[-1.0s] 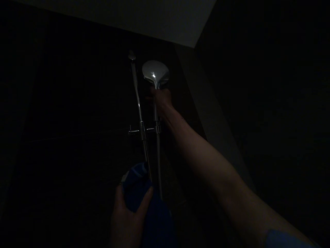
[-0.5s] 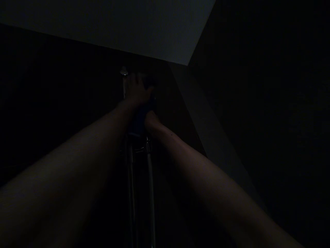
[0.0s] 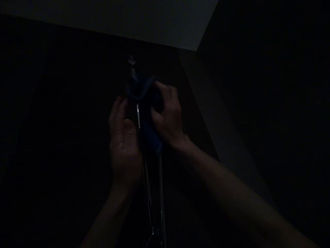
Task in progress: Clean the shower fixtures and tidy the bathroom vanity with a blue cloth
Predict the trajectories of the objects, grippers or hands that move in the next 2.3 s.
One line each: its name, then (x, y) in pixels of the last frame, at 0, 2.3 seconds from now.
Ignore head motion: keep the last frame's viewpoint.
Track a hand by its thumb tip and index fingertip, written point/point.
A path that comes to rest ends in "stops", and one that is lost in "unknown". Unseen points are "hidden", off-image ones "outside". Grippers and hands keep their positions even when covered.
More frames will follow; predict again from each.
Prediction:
blue cloth: (148, 110) outside
silver shower hose: (162, 203) outside
left hand: (131, 123)/(128, 108) outside
right hand: (145, 105)/(147, 85) outside

